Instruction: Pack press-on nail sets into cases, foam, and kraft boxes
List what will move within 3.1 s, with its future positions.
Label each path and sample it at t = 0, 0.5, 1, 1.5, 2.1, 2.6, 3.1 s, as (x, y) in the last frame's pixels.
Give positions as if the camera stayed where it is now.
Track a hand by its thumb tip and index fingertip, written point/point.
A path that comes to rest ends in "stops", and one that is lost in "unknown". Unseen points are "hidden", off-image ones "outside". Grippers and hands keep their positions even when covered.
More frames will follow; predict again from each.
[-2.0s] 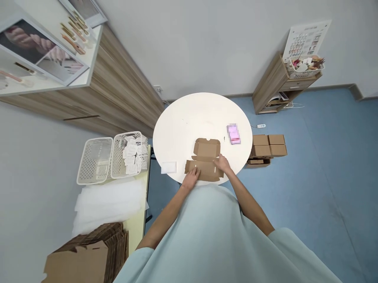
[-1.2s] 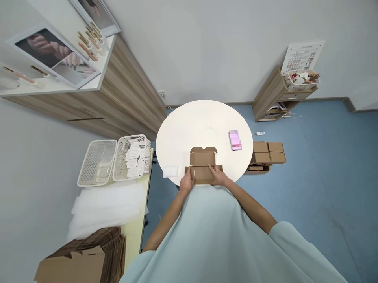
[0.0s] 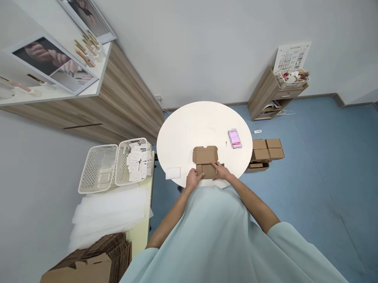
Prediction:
left hand: (200, 174)/(197, 172) (197, 174)/(196, 173) (196, 174)/(196, 172) (197, 173)/(196, 172) (195, 173)/(196, 172) (173, 175)/(175, 167) (174, 175)/(174, 173)
right hand: (214, 180)/(210, 161) (214, 177)/(210, 162) (223, 167)/(223, 169) (216, 166)/(217, 167) (217, 169)/(217, 170) stops

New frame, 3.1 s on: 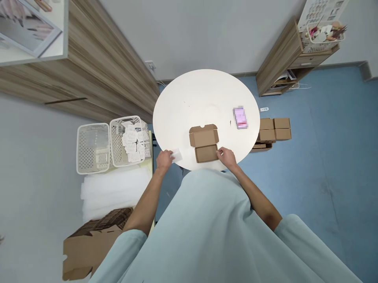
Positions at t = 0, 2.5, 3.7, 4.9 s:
white foam-wrapped packet: (175, 156) (207, 153) hidden hidden
left hand: (173, 157)/(174, 154) (196, 141)/(189, 133) (199, 158)/(194, 147) (198, 160)/(199, 156)
right hand: (218, 152)/(217, 153) (216, 136)/(219, 133) (220, 156)/(219, 144) (221, 156)/(218, 153)

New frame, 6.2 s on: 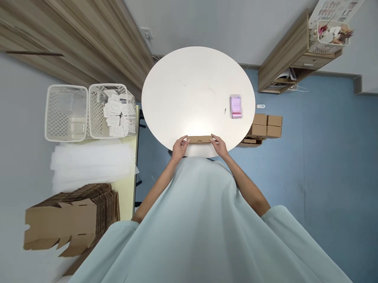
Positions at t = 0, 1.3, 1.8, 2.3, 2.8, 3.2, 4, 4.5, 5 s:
kraft mailer box: (200, 140) (203, 148) (220, 157) (254, 159) (282, 137) (279, 124) (276, 122) stops
right hand: (211, 139)/(210, 134) (215, 152)/(213, 149) (233, 165)/(233, 162) (270, 170)/(266, 167) (299, 142)/(293, 145) (291, 127)/(288, 129) (289, 128)/(287, 130) (278, 127)/(274, 129) (243, 122)/(240, 121)

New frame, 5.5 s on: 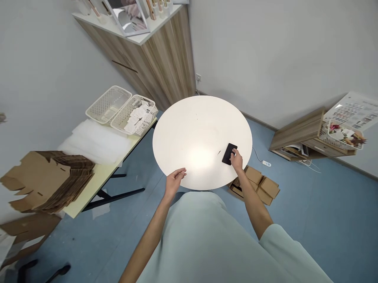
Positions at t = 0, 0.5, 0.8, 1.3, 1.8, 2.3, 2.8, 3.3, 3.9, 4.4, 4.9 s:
card of dark press-on nails: hidden hidden hidden hidden hidden hidden (127, 111) (125, 128) (147, 137) (145, 136) (136, 133)
left hand: (185, 171)/(186, 169) (188, 164)/(189, 163) (179, 159)/(182, 159) (132, 142)/(138, 142) (127, 119)/(129, 114) (139, 115)/(143, 114) (126, 112)/(129, 114) (115, 129)/(122, 132) (137, 135)/(145, 133) (134, 130)/(144, 129) (125, 125)/(140, 124)
right hand: (232, 153)/(233, 148) (233, 152)/(234, 149) (227, 153)/(229, 150) (172, 157)/(180, 156) (140, 147)/(148, 145) (142, 154)/(151, 153) (146, 152)/(151, 150) (128, 123)/(134, 134) (139, 142)/(143, 151) (136, 145)/(158, 140) (132, 141)/(147, 139)

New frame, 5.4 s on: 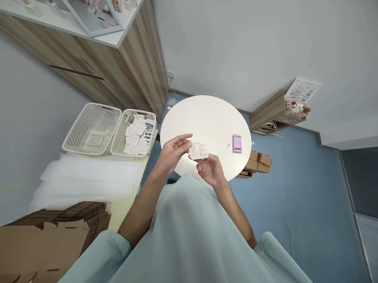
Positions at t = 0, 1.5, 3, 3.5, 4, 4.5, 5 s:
card of dark press-on nails: (198, 151) (193, 156) (196, 159) (202, 162) (210, 159) (205, 163) (186, 162)
left hand: (193, 143)/(193, 135) (193, 155)/(190, 140) (194, 155)/(191, 147) (205, 160)/(200, 153) (222, 156)/(215, 152) (215, 159)/(207, 158) (186, 159)/(183, 157)
right hand: (206, 153)/(193, 155) (198, 161)/(198, 163) (194, 167)/(205, 141) (210, 175)/(214, 142) (218, 167)/(221, 150) (214, 167)/(215, 149) (185, 164)/(183, 149)

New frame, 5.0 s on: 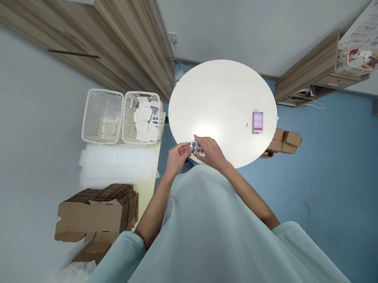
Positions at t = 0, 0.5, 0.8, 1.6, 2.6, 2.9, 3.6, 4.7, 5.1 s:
clear plastic case: hidden hidden hidden (106, 129) (124, 139) (170, 150) (212, 155) (208, 157) (215, 144)
left hand: (195, 148)/(192, 144) (158, 150)/(158, 145) (134, 146)/(138, 142) (111, 131)/(103, 127) (130, 150)/(126, 124) (175, 162)/(175, 136) (216, 168)/(214, 144) (202, 157)/(202, 144) (220, 145)/(221, 138)
right hand: (195, 153)/(191, 136) (183, 152)/(183, 137) (165, 147)/(161, 133) (141, 145)/(122, 131) (136, 156)/(134, 131) (164, 165)/(170, 132) (212, 170)/(215, 142) (218, 158)/(213, 153) (218, 142)/(213, 138)

